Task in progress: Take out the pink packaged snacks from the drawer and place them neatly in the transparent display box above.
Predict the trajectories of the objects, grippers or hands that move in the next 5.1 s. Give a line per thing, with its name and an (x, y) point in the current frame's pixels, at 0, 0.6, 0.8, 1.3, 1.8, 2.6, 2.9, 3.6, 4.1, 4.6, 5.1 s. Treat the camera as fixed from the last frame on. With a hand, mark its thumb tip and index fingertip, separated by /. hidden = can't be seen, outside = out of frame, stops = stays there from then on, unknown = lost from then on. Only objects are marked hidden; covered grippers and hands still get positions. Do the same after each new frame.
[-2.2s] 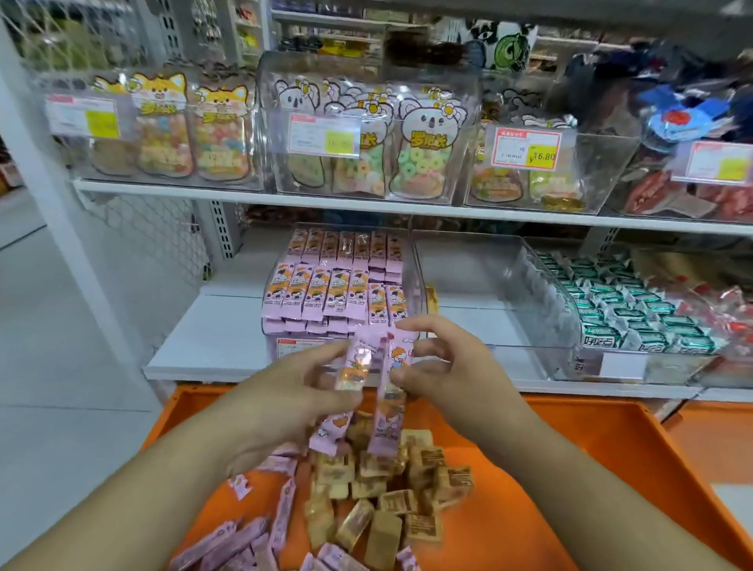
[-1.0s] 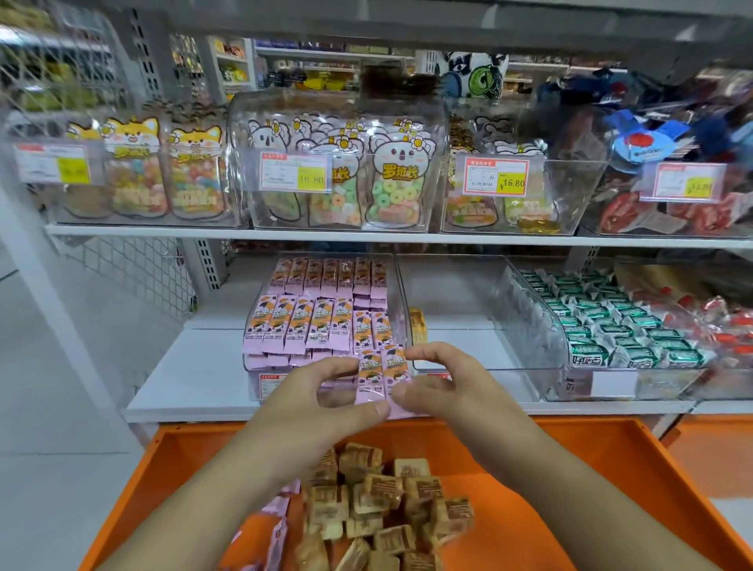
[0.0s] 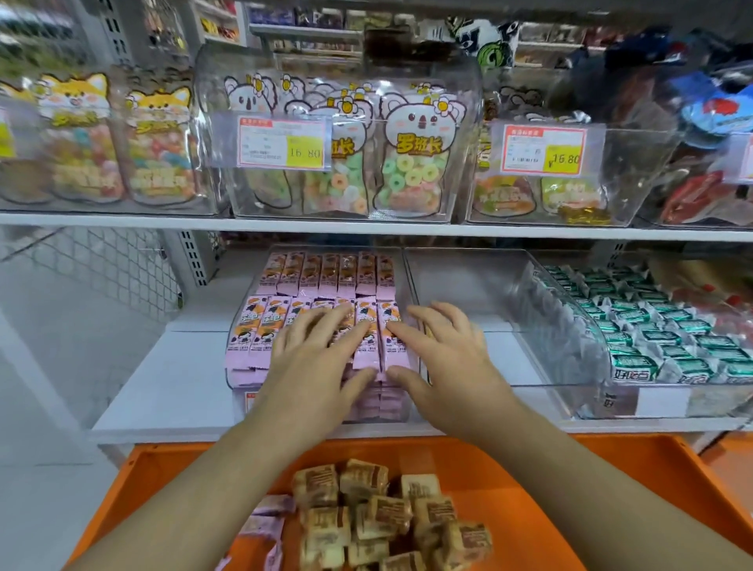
pink snack bar: hidden hidden hidden outside outside outside outside (378, 517) (372, 478) (367, 454) (323, 420)
pink snack bar: hidden hidden hidden outside outside outside outside (423, 542) (408, 482) (402, 455) (364, 422)
left hand: (376, 364)/(370, 310) (376, 365)/(370, 309) (380, 389)/(379, 328) outside/(387, 537) outside outside outside (382, 507)/(381, 467) (399, 473)/(377, 441) (387, 464)/(357, 419) (348, 472)/(336, 375)
right hand: (387, 363)/(388, 314) (385, 375)/(392, 306) (397, 396)/(400, 329) outside/(439, 546) outside outside outside (418, 457)/(430, 442) (415, 407)/(429, 388) (405, 509)/(406, 409) (367, 437)/(354, 391)

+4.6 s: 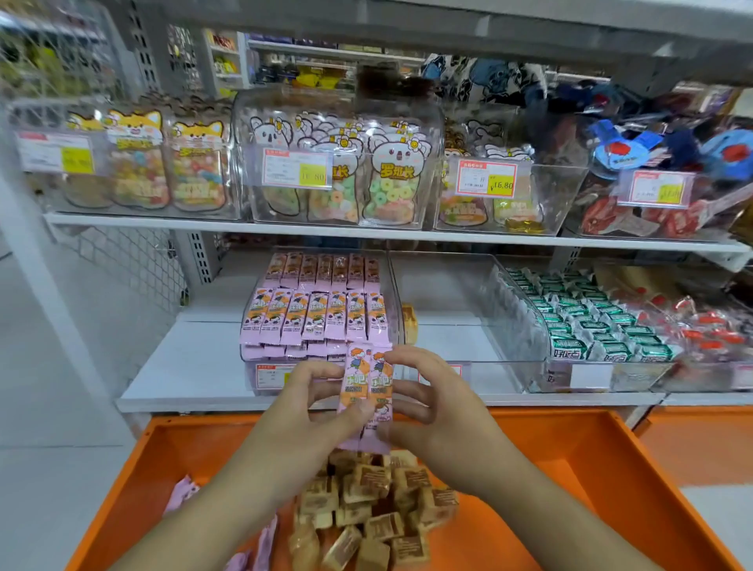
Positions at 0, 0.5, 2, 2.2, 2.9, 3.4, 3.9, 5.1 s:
pink snack bar: (355, 389) (327, 363) (276, 261) stops
pink snack bar: (380, 394) (354, 368) (290, 259) stops
pink snack bar: hidden hidden hidden hidden hidden (193, 498) (198, 497) (327, 375)
pink snack bar: (267, 537) (267, 537) (267, 537) (267, 537) (267, 537) (261, 520) (253, 515) (358, 384)
left hand: (369, 395)/(348, 368) (342, 396)/(334, 334) (264, 262)/(273, 243) (257, 265)/(268, 261) (203, 501)/(215, 472) (218, 520)/(222, 492) (192, 533)/(206, 521) (343, 426)/(333, 349)
right hand: (382, 433)/(384, 364) (355, 379)/(346, 348) (279, 274)/(279, 242) (282, 276)/(284, 243) (221, 537)/(216, 495) (239, 557)/(246, 547) (253, 523)/(243, 503) (356, 432)/(356, 350)

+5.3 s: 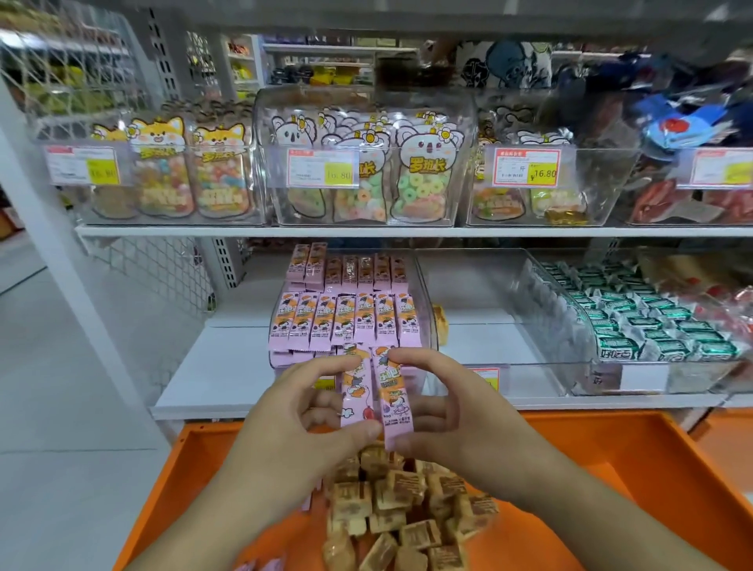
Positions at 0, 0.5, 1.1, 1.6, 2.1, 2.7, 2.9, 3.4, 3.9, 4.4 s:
pink snack bar: (356, 389) (340, 396) (345, 372) (370, 388) (365, 387) (335, 270) stops
pink snack bar: (392, 396) (411, 392) (404, 416) (403, 399) (392, 393) (354, 273) (347, 268) stops
left hand: (379, 430)/(363, 359) (345, 421)/(331, 372) (340, 390)/(322, 351) (354, 393)/(373, 362) (350, 420)/(370, 362) (333, 281)/(337, 254) (329, 275)/(329, 245) (332, 275)/(335, 251) (327, 272)/(329, 247) (274, 373)/(285, 341)
right hand: (392, 450)/(390, 359) (420, 447)/(406, 354) (417, 472)/(394, 368) (407, 458)/(400, 361) (381, 445)/(394, 354) (349, 291)/(351, 256) (338, 283)/(344, 244) (341, 279)/(347, 248) (340, 274)/(351, 241) (313, 379)/(310, 332)

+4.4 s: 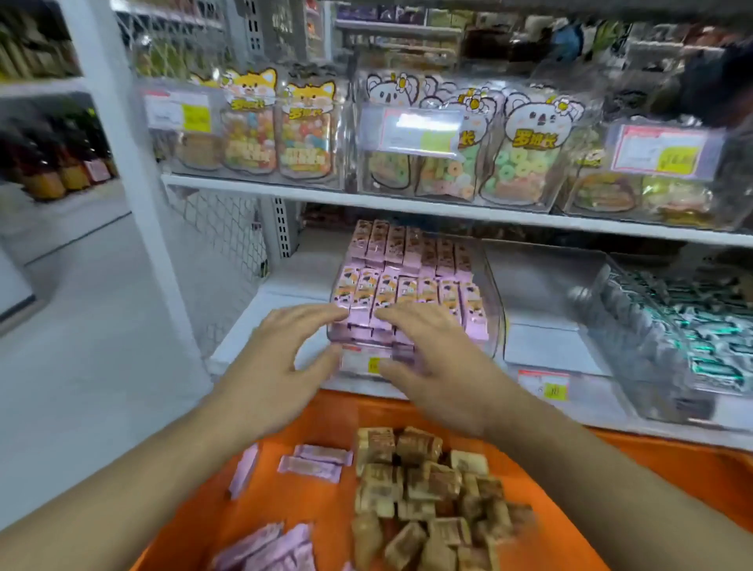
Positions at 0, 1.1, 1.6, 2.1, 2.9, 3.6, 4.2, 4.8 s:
pink snack bar: (280, 546) (281, 547) (298, 506) (377, 485) (459, 439) (465, 432) (432, 429) (471, 399)
pink snack bar: hidden outside (325, 566) (420, 481) (488, 449) (480, 433) (506, 408) (490, 400)
left hand: (342, 345)/(352, 315) outside/(294, 530) (292, 519)/(291, 512) (390, 458)/(390, 443) (467, 411)/(460, 429) (480, 424)/(455, 379) (428, 427)/(426, 380) (477, 432)/(458, 372)
right hand: (379, 359)/(377, 310) outside/(303, 542) (325, 567)/(321, 544) (409, 443)/(423, 433) (479, 436)/(476, 429) (472, 430)/(485, 404) (495, 410)/(507, 366) (494, 382)/(500, 377)

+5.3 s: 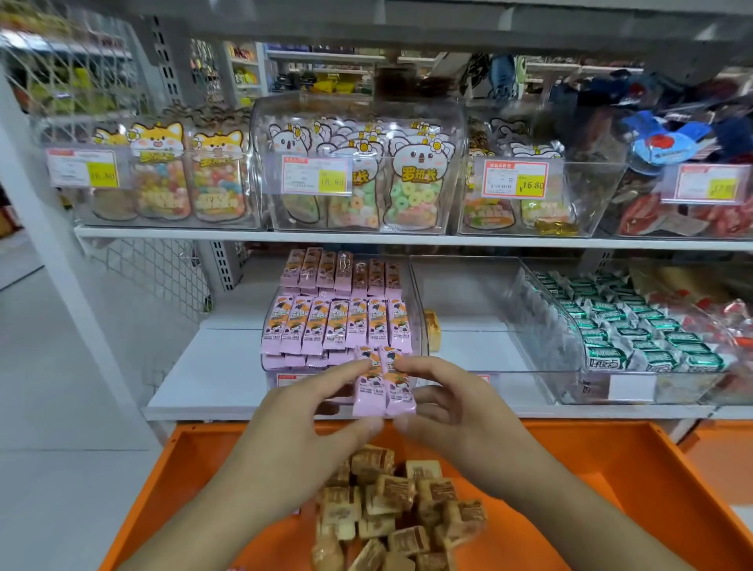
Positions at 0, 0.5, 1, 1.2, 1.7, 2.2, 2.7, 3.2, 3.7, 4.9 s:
pink snack bar: (369, 381) (366, 300) (359, 266) stops
pink snack bar: (398, 381) (389, 296) (375, 269) stops
pink snack bar: (271, 501) (271, 501) (271, 501) (271, 501) (271, 501) (271, 501) (271, 501) (278, 501) (266, 517) (318, 482)
pink snack bar: outside outside outside outside outside outside outside outside outside (354, 500)
left hand: (387, 420)/(382, 352) (349, 319)/(373, 277) (357, 277)/(364, 250) (363, 288)/(365, 255) (357, 278)/(358, 251) (323, 328)/(333, 294) (239, 544)/(243, 508) (265, 523)/(274, 488) (257, 533)/(257, 518) (310, 484)/(320, 465)
right hand: (396, 423)/(395, 371) (387, 330)/(386, 283) (370, 278)/(366, 257) (373, 287)/(367, 261) (372, 285)/(375, 249) (369, 343)/(367, 298) (290, 553)/(288, 499) (294, 545)/(288, 508) outside (355, 521)/(343, 435)

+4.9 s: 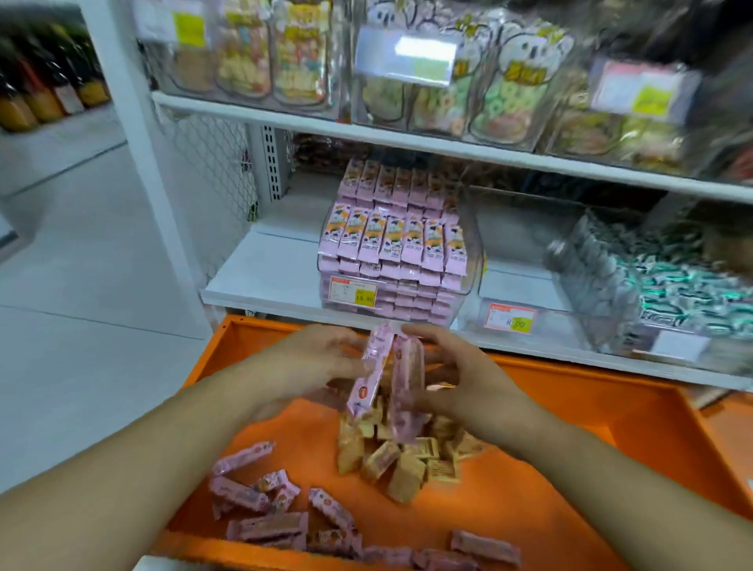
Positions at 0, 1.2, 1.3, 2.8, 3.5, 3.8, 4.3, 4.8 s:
pink snack bar: (369, 370) (397, 323) (405, 319) (447, 236) (427, 227) (424, 227) (416, 220) (355, 211)
pink snack bar: (407, 386) (461, 338) (467, 335) (473, 241) (455, 188) stops
left hand: (363, 370)/(371, 357) (409, 330)/(405, 301) (406, 331)/(391, 304) (444, 267)/(466, 213) (420, 247)/(441, 200) (418, 247)/(436, 201) (409, 240)/(428, 193) (342, 238)/(362, 185)
right hand: (404, 405)/(399, 333) (466, 323)/(465, 296) (475, 321)/(475, 296) (462, 271)/(477, 224) (447, 200)/(456, 176) (451, 198)/(460, 173) (460, 205)/(470, 173) (345, 231)/(359, 173)

